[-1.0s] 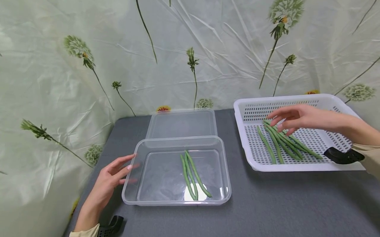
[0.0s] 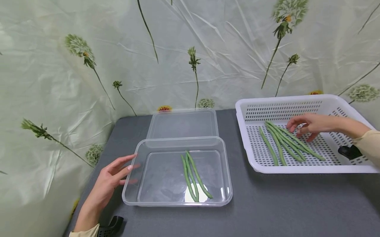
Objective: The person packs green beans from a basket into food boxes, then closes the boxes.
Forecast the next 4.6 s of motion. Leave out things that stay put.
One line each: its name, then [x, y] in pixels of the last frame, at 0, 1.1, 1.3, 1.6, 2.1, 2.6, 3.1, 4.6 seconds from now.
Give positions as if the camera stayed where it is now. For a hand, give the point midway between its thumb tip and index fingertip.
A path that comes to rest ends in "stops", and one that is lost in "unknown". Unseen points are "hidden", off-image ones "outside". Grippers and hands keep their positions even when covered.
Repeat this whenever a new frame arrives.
green bean: [301, 143] [304, 139] [305, 137] [303, 136] [299, 127] [293, 125] [277, 128] [206, 167]
right hand: [292, 132] [292, 134] [293, 130] [292, 127] [288, 117] [283, 114] [269, 115] [198, 159]

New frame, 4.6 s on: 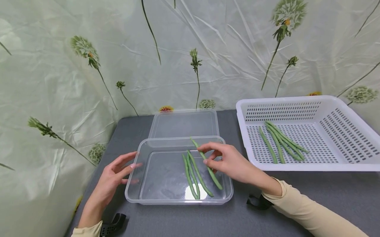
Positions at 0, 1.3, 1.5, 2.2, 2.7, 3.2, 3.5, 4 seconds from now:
green bean: [207, 165] [206, 173] stops
right hand: [199, 157] [200, 161] [200, 162] [227, 155] [250, 137] [269, 125] [274, 120] [277, 120]

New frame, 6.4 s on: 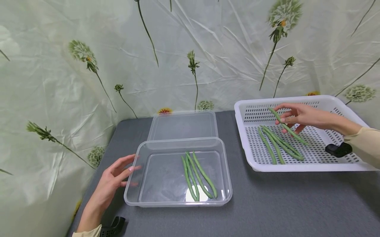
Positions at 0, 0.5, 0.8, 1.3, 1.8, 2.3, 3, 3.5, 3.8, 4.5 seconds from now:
green bean: [289, 130] [286, 127] [285, 125] [285, 129] [277, 133] [256, 139] [215, 157] [202, 169] [203, 173] [202, 175]
right hand: [277, 116] [279, 114] [279, 112] [277, 115] [272, 119] [252, 125] [208, 146] [193, 160] [195, 159] [198, 163]

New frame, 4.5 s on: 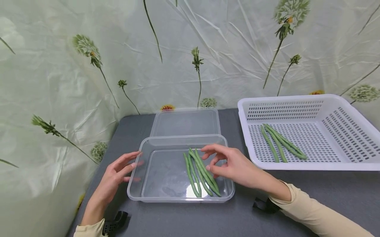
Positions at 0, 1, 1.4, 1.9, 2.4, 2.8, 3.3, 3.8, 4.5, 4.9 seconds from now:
green bean: [287, 140] [287, 140] [287, 140] [287, 140] [287, 140] [287, 140] [286, 140] [287, 140] [287, 137] [288, 128]
right hand: [202, 160] [253, 145] [271, 132] [278, 125] [279, 128] [276, 134] [275, 136] [274, 135] [274, 130] [276, 121]

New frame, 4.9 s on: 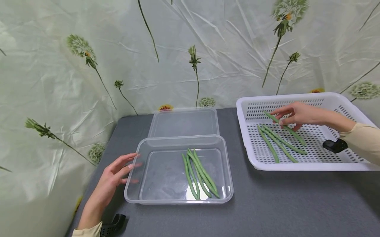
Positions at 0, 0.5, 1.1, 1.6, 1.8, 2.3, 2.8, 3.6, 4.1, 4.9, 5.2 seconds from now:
green bean: [287, 128] [291, 121] [288, 120] [273, 127] [268, 132] [248, 134] [227, 146] [205, 163] [205, 163] [209, 173] [209, 173]
right hand: [275, 120] [281, 112] [279, 107] [269, 117] [264, 125] [245, 127] [222, 142] [198, 160] [198, 160] [199, 161] [203, 162]

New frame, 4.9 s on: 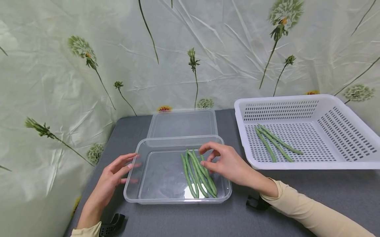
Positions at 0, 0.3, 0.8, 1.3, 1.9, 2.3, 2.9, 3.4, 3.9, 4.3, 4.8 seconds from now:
green bean: [280, 142] [280, 142] [280, 142] [280, 142] [280, 142] [280, 142] [280, 142] [281, 142] [280, 137] [281, 130] [281, 128]
right hand: [198, 160] [202, 161] [216, 161] [244, 143] [268, 133] [274, 133] [277, 137] [273, 138] [273, 134] [274, 129] [273, 125]

